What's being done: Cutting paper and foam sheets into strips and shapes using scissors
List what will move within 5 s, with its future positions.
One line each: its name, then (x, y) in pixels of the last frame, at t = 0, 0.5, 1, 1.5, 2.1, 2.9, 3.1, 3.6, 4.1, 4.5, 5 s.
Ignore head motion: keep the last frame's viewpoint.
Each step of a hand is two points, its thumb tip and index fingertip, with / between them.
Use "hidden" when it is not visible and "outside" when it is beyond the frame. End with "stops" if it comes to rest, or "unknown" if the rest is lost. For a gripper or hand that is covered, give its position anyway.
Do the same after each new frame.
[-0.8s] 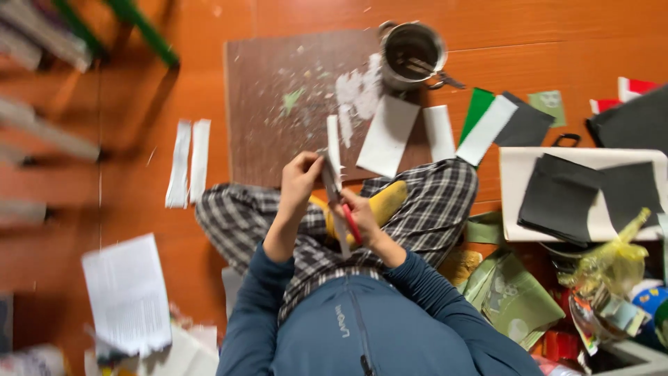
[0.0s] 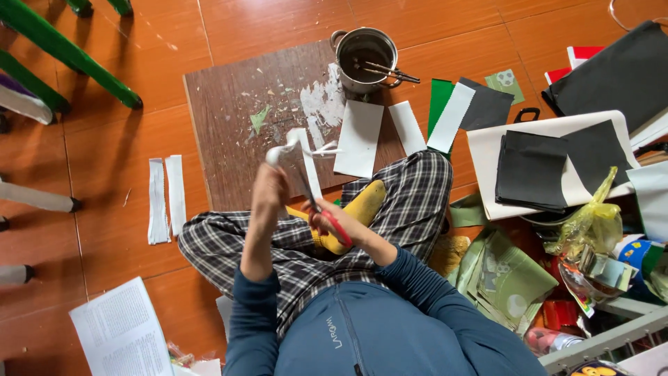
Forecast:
red-handled scissors: (316, 209) (312, 231) (309, 229) (308, 228) (308, 232) (314, 235) (309, 230) (310, 224) (307, 219) (311, 219) (314, 216)
folded white paper strip: (295, 146) (212, 155) (215, 165) (229, 169) (226, 174) (245, 182) (255, 188) (273, 186) (271, 183) (274, 185) (281, 191)
left hand: (272, 169)/(286, 181) (232, 157)/(249, 159) (230, 163)/(250, 162) (244, 165)/(265, 167) (237, 163)/(254, 166) (241, 164)/(259, 167) (243, 161)/(259, 168) (263, 164)/(259, 165) (272, 172)/(270, 173) (278, 174)/(276, 173) (290, 180)/(290, 182)
right hand: (313, 215)/(304, 205) (308, 245)/(299, 233) (303, 247)/(298, 232) (301, 245)/(298, 231) (300, 247)/(305, 237) (298, 238)/(304, 232) (296, 242)/(306, 231) (297, 227)/(309, 228) (295, 232)/(303, 226) (298, 227)/(307, 224) (298, 224)/(303, 217)

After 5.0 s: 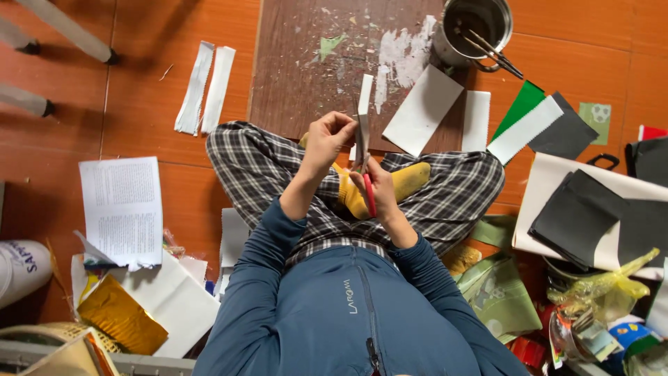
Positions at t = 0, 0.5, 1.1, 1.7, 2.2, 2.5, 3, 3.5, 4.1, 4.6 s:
red-handled scissors: (364, 170) (402, 173) (417, 115) (421, 149) (426, 153) (414, 145) (406, 145) (400, 154) (350, 187) (349, 187)
folded white paper strip: (361, 138) (295, 119) (332, 145) (220, 92) (209, 90) stops
folded white paper strip: (363, 104) (363, 104) (363, 104) (363, 104) (363, 104) (363, 104) (360, 131) (378, 131) (297, 150) (286, 139)
left hand: (357, 123)/(355, 125) (291, 105)/(290, 104) (333, 167)/(345, 149) (238, 121)/(224, 114) (337, 121)/(335, 106) (361, 107)/(353, 96) (356, 105)/(353, 100) (350, 103)/(349, 91) (318, 124)/(321, 101) (316, 135)/(320, 111)
right hand: (346, 171)/(352, 166) (394, 152)/(392, 150) (393, 129)/(400, 110) (410, 149)/(409, 144) (420, 149)/(416, 146) (407, 143)/(404, 139) (397, 143)/(394, 142) (391, 160)/(383, 153) (350, 205)/(334, 183) (358, 198)/(335, 187)

